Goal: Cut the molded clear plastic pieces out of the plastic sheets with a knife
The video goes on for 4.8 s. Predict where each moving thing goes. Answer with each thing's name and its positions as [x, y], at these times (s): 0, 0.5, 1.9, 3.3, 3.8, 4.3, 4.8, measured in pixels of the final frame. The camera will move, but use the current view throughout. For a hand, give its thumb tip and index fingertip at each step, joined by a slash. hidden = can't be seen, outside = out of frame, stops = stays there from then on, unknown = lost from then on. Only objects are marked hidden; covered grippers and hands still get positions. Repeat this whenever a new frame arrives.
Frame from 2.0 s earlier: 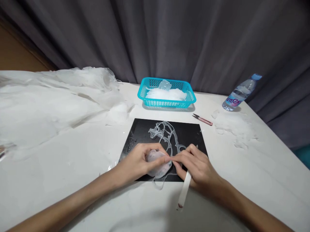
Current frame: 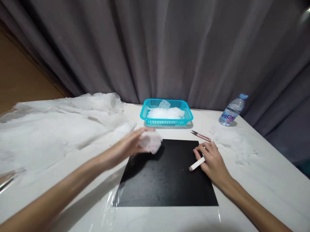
white craft knife: [197, 164] [198, 163] [199, 167] [196, 225] [216, 222] outside hidden
clear molded plastic sheet: hidden hidden [149, 161] [162, 174] [162, 182] [164, 179] [165, 178]
left hand: [148, 125]/[156, 128] [141, 113]/[141, 113] [160, 179]/[173, 177] [153, 192]/[139, 201] [172, 169]/[173, 154] [175, 167]/[175, 146] [176, 165]/[180, 149]
right hand: [197, 150]/[195, 152] [197, 150]/[196, 154] [194, 156]/[194, 157] [175, 217]/[177, 208] [189, 206]/[192, 208] outside/[189, 226] outside

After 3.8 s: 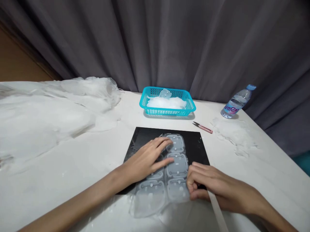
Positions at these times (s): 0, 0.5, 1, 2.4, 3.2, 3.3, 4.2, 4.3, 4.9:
white craft knife: [217, 211] [203, 225] hidden [199, 153] [200, 156] [200, 157] [201, 159] [204, 158] [200, 168]
left hand: [172, 160]/[173, 145] [175, 158]/[175, 137] [176, 156]/[180, 140] stops
right hand: [190, 197]/[194, 198] [180, 223]/[189, 214] outside [182, 152]/[179, 152] [185, 153]/[180, 152] [186, 154]/[180, 152] [187, 154]/[183, 154] [187, 153]/[183, 152] [183, 154]/[177, 152]

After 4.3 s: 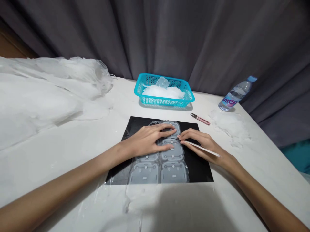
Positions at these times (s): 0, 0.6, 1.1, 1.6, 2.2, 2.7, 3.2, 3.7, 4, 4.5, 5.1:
white craft knife: [201, 148] [195, 158] [209, 134] [220, 139] [188, 152] [190, 152] [188, 161] [193, 144] [190, 156] [186, 153] [196, 142]
molded clear plastic piece: hidden hidden [184, 119] [169, 131] [167, 133] [167, 139] [148, 119] [164, 140] [165, 135] hidden hidden
left hand: [173, 147]/[176, 130] [172, 147]/[176, 130] [174, 148]/[170, 116] [177, 132]/[175, 132] [179, 132]/[168, 131] [177, 136]/[173, 135] [154, 111]/[149, 115] [170, 129]/[165, 132] [171, 123]/[165, 127] [156, 77]/[152, 76] [170, 166]/[177, 138]
right hand: [183, 144]/[179, 143] [179, 144]/[173, 143] [196, 117]/[191, 115] [196, 127]/[185, 123] [177, 139]/[175, 135] [179, 137]/[176, 140] [185, 140]/[180, 143] [189, 129]/[188, 126] [176, 147]/[178, 140] [173, 148]/[177, 140] [194, 127]/[189, 133]

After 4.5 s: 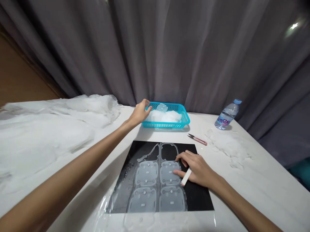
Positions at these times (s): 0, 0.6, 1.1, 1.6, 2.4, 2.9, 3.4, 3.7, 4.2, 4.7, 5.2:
white craft knife: [186, 177] [195, 165] [210, 172] [199, 174] [197, 176] [209, 175] [199, 179] [199, 180] [200, 186] [198, 184] [198, 196]
left hand: [157, 107]/[154, 107] [171, 192]/[177, 161] [173, 177]/[177, 165] [174, 181]/[178, 160] stops
right hand: [174, 172]/[178, 163] [191, 150]/[189, 155] [203, 157]/[192, 157] [183, 172]/[181, 171] [181, 175]/[178, 175] [194, 172]/[187, 169] [185, 176]/[179, 175] [185, 177]/[179, 175] [187, 178]/[181, 179] [184, 181]/[179, 179] [182, 177]/[176, 178]

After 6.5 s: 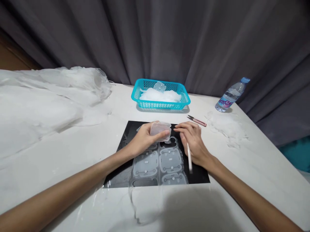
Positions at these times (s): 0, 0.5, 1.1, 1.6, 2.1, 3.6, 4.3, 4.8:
white craft knife: [189, 157] [179, 156] [178, 157] [180, 159] [185, 152] [183, 158] [183, 169] [186, 169]
molded clear plastic piece: [161, 131] [160, 136] [161, 137] [156, 132] [161, 137] [166, 140] [173, 148] [175, 149]
left hand: [171, 131]/[166, 132] [170, 137]/[162, 132] [170, 135]/[167, 136] [162, 121]/[156, 124] [169, 128]/[164, 126] [172, 141]/[167, 136] [171, 148]/[176, 145] [170, 150]/[176, 152]
right hand: [183, 134]/[174, 130] [174, 140]/[171, 137] [175, 140]/[173, 142] [177, 141]/[177, 145] [175, 139]/[171, 128] [177, 143]/[176, 143] [180, 148]/[177, 146] [182, 150]/[178, 145]

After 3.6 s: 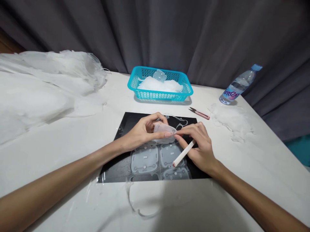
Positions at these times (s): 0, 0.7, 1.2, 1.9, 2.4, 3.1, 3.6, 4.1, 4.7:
white craft knife: [184, 153] [183, 165] [187, 165] [243, 118] [229, 115] [229, 128] [178, 152] [171, 154] [169, 159]
molded clear plastic piece: [165, 133] [173, 142] [175, 143] [243, 99] hidden hidden hidden hidden hidden
left hand: [171, 135]/[166, 129] [170, 142]/[176, 138] [169, 144]/[176, 146] [158, 141]/[160, 134] [146, 155]/[153, 131] [145, 159]/[154, 131] [144, 159]/[151, 139] [145, 161]/[153, 138] [146, 161]/[154, 140]
right hand: [177, 136]/[176, 137] [180, 143]/[177, 140] [183, 144]/[179, 139] [246, 103]/[245, 100] [235, 107]/[235, 109] [223, 115]/[208, 115] [153, 147]/[153, 146] [151, 151]/[148, 151] [151, 154]/[145, 154]

